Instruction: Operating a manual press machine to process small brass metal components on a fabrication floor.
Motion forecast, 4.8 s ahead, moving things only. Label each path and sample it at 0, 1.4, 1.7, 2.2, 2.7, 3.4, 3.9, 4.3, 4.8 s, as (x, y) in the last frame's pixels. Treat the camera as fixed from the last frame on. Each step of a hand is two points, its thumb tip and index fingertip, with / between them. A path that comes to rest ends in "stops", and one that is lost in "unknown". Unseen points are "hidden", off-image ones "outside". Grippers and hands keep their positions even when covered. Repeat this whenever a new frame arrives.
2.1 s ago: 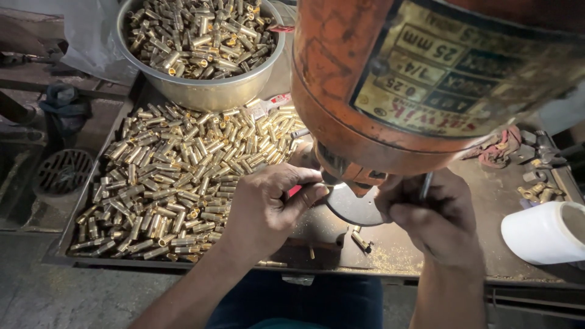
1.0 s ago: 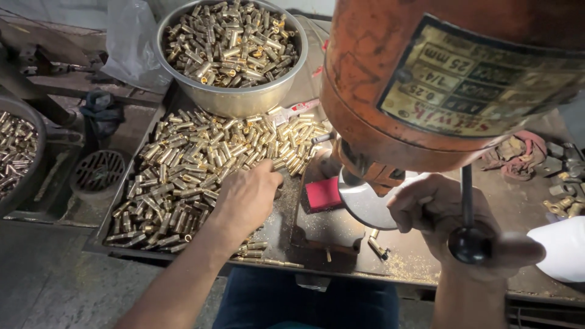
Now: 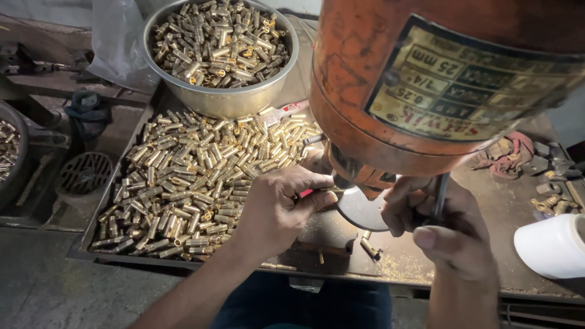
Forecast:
press feed lever with black ball knob: (439, 208) (460, 236) (456, 237) (462, 239) (457, 236) (460, 236) (441, 227) (432, 204) (456, 241)
small brass sleeve: hidden hidden hidden hidden hidden (323, 186) (333, 192) (332, 195) (324, 187)
left hand: (332, 198)/(330, 182) (251, 170)/(258, 168) (246, 169)/(244, 171) (264, 172)/(267, 175) (269, 176)/(271, 169) (319, 195)/(320, 175) (330, 198)/(327, 183) (329, 200)/(325, 184) (315, 192)/(315, 176)
right hand: (427, 237)/(397, 195) (519, 249)/(399, 201) (513, 258)/(395, 201) (508, 252)/(399, 203) (482, 246)/(398, 202) (504, 245)/(401, 198) (449, 250)/(394, 201) (417, 237)/(397, 204) (491, 240)/(396, 203)

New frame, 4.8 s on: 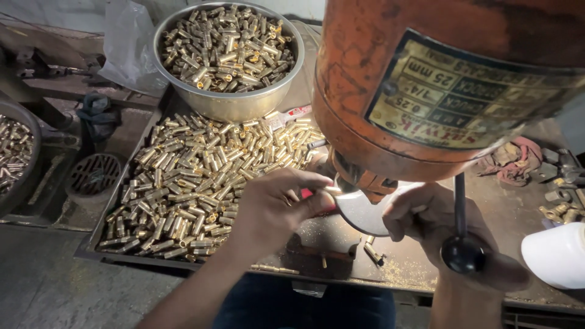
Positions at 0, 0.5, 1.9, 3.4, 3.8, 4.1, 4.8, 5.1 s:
press feed lever with black ball knob: (462, 245) (462, 243) (439, 209) (459, 244) (460, 243) (459, 243) (438, 211) (432, 205)
small brass sleeve: hidden hidden hidden hidden (310, 185) (329, 191) (336, 194) (337, 195)
left hand: (322, 195)/(323, 180) (257, 187)/(256, 179) (334, 202)/(333, 188) (239, 185)/(243, 184) (305, 194)/(310, 181) (323, 200)/(329, 182) (333, 202)/(330, 186) (334, 203)/(331, 187)
right hand: (497, 244)/(402, 207) (524, 269)/(402, 207) (434, 246)/(400, 206) (516, 270)/(404, 205) (522, 269)/(404, 206) (521, 271)/(402, 206) (434, 245)/(399, 207) (420, 236)/(402, 206)

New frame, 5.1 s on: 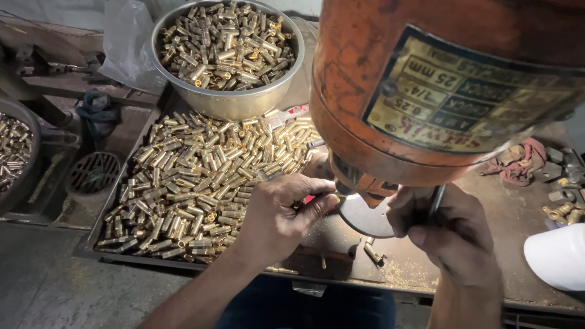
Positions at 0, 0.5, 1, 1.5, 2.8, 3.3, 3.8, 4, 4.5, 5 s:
press feed lever with black ball knob: (434, 206) (468, 242) (468, 239) (452, 214) hidden hidden (465, 220) (473, 248) (477, 250) (473, 257)
handful of brass sleeves: hidden (237, 179) (228, 163) (202, 32) hidden hidden hidden hidden hidden hidden
left hand: (334, 203)/(331, 186) (246, 147)/(250, 156) (254, 164)/(249, 162) outside (242, 45)/(242, 29) (209, 41)/(198, 24) (239, 58)/(219, 32) (233, 68)/(217, 39) (247, 165)/(244, 151) (293, 186)/(291, 181)
right hand: (422, 237)/(403, 207) (530, 269)/(408, 203) (530, 268)/(407, 199) (432, 217)/(401, 216) unknown

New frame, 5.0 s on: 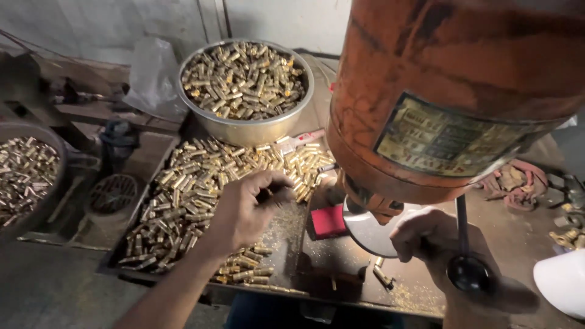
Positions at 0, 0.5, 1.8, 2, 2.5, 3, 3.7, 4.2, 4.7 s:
press feed lever with black ball knob: (466, 263) (465, 261) (466, 262) (467, 262) (466, 263) (467, 261) (444, 250) (435, 221) (464, 258)
small brass sleeve: hidden hidden hidden hidden hidden (308, 204) (342, 211) (341, 211) hidden
left hand: (294, 195)/(292, 190) (342, 219)/(339, 204) (273, 182)/(278, 183) (270, 195)/(270, 194) (264, 200)/(265, 198) (307, 202)/(305, 196) (340, 217)/(337, 203) (339, 218)/(336, 204) (272, 176)/(275, 176)
right hand: (460, 266)/(408, 230) (447, 255)/(402, 229) (487, 272)/(410, 225) (449, 257)/(409, 226) (519, 288)/(411, 225) (517, 279)/(411, 224) (465, 270)/(414, 218) (425, 250)/(410, 224) (512, 282)/(410, 221)

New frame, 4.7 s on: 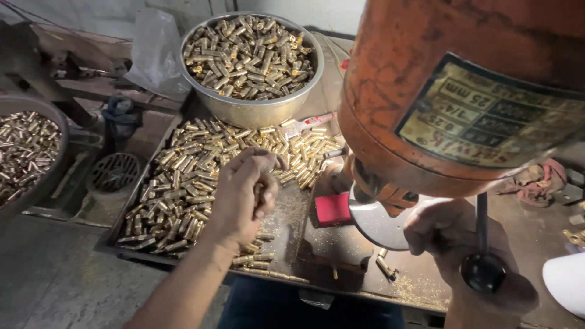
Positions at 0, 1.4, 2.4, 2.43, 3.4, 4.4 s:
press feed lever with black ball knob: (482, 263) (476, 262) (477, 262) (477, 262) (472, 261) (461, 254)
small brass sleeve: hidden hidden hidden hidden (278, 184) (344, 202)
left hand: (278, 168)/(281, 168) (344, 210)/(342, 195) (344, 212)/(345, 196) (343, 213)/(346, 197) (275, 186)/(270, 184) (343, 213)/(343, 197)
right hand: (537, 294)/(423, 221) (467, 254)/(415, 222) (509, 268)/(431, 217) (502, 257)/(428, 218) (526, 289)/(433, 213) (501, 282)/(431, 213)

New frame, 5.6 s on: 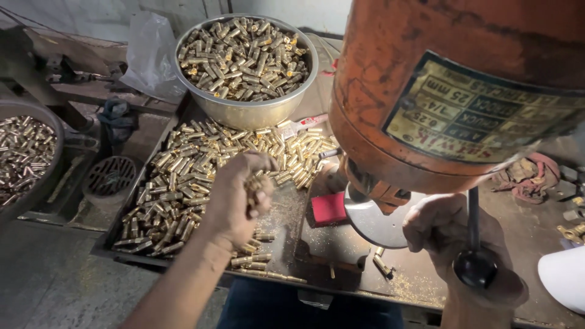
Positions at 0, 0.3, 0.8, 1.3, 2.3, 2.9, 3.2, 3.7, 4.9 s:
press feed lever with black ball knob: (474, 260) (475, 261) (472, 264) (465, 260) (474, 265) (477, 262) (478, 265) (477, 268) (455, 257)
small brass sleeve: hidden hidden (307, 196) (340, 205) (343, 207) hidden hidden hidden hidden
left hand: (271, 163)/(272, 169) (271, 211)/(269, 200) (309, 202)/(309, 191) (342, 214)/(340, 200) (342, 216)/(343, 201) (275, 201)/(277, 192) (269, 203)/(266, 202) (330, 210)/(330, 195) (342, 217)/(338, 200)
right hand: (531, 289)/(438, 206) (483, 255)/(428, 218) (472, 252)/(427, 225) (491, 274)/(433, 211) (500, 286)/(433, 212) (516, 271)/(440, 207) (486, 254)/(439, 210) (515, 282)/(429, 223) (456, 266)/(426, 212)

